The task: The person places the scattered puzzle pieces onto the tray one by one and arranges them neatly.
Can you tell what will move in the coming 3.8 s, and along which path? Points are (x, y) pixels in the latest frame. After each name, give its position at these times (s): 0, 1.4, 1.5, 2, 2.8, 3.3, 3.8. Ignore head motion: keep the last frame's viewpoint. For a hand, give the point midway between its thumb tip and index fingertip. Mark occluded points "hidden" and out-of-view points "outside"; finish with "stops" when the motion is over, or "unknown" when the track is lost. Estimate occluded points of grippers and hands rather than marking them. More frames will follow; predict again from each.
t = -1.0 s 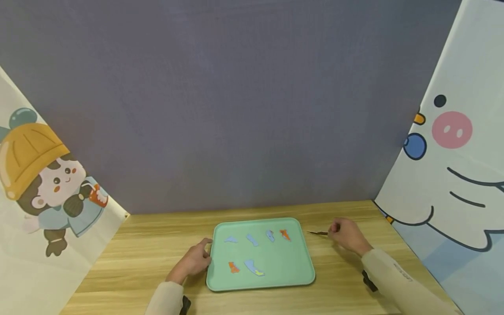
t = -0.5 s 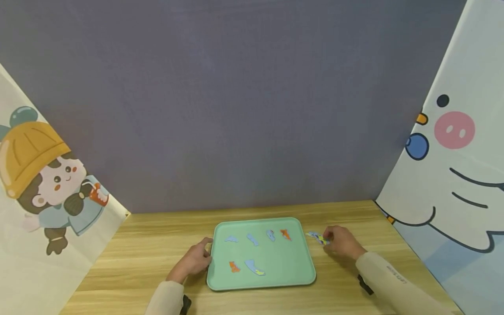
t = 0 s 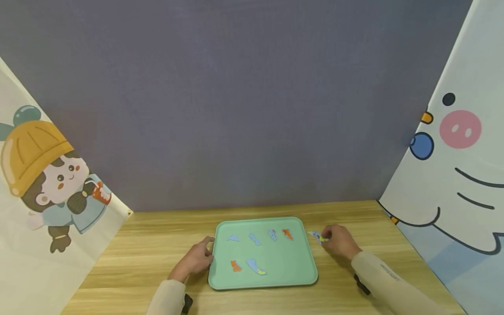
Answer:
blue and yellow puzzle piece: (319, 237) (280, 258) (282, 262) stops
right hand: (327, 244) (285, 267) (288, 261) (328, 239) (349, 235) (346, 239) (337, 248)

